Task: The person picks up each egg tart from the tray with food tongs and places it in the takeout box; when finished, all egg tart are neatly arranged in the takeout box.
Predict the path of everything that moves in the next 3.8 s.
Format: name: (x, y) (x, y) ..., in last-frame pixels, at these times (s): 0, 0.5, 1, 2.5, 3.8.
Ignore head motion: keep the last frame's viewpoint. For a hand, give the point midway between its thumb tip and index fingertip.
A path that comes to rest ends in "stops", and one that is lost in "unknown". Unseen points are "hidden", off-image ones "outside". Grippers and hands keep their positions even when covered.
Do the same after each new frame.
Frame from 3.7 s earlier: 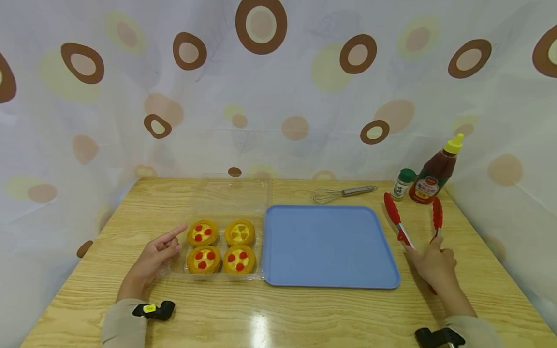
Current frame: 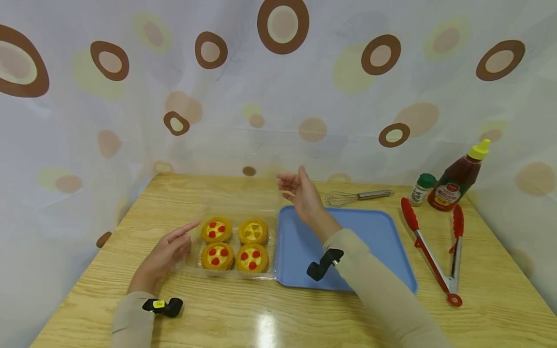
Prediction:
clear plastic takeout box: (235, 230) (229, 239) (230, 242) (233, 228) (232, 228)
left hand: (205, 226) (184, 224) unknown
right hand: (296, 171) (286, 218) (285, 243) (282, 236) (282, 237)

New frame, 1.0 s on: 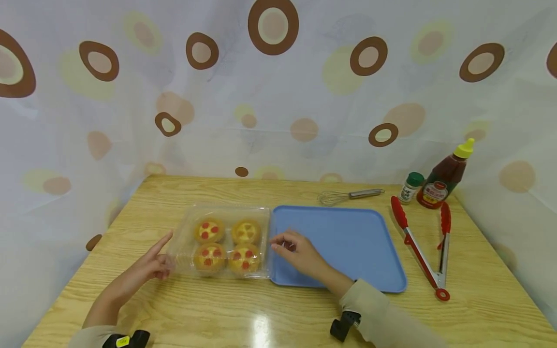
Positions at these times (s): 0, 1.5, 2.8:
clear plastic takeout box: (222, 242) (226, 228) (224, 228)

